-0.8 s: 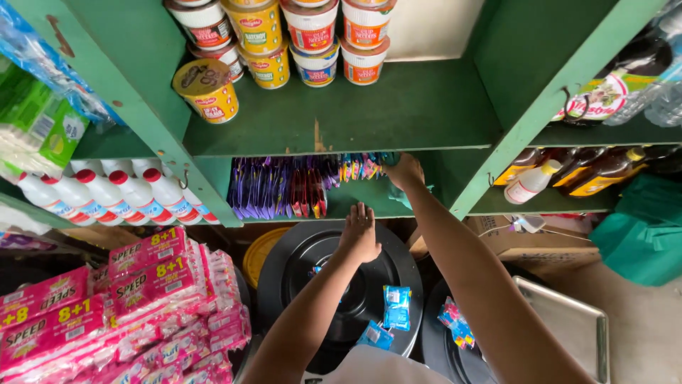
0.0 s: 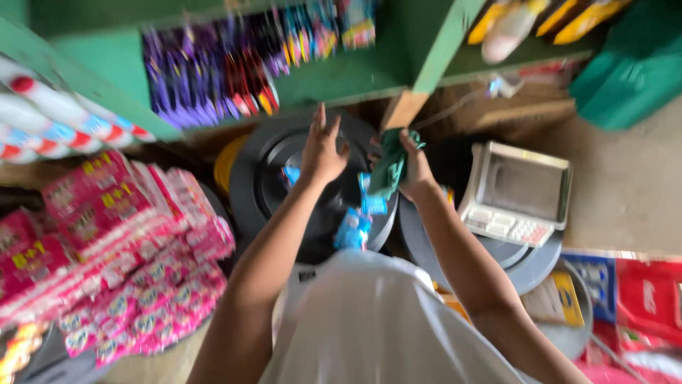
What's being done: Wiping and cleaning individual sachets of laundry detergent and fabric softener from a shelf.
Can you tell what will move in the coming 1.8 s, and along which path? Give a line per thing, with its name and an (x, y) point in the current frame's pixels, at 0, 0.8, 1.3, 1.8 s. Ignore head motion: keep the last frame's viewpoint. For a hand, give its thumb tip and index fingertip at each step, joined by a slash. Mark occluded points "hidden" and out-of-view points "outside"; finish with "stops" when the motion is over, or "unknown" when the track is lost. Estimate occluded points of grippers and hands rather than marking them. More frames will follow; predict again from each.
green cloth: (391, 162) (401, 238) (355, 236) (361, 226)
bunch of blue and pink sachets: (353, 230) (334, 247) (315, 229) (286, 217)
left hand: (346, 145)/(333, 112) (336, 251)/(322, 235) (301, 224)/(323, 218) (267, 199)/(298, 201)
right hand: (405, 131)/(383, 135) (412, 228)/(399, 229) (358, 219)/(347, 222) (347, 226)/(353, 220)

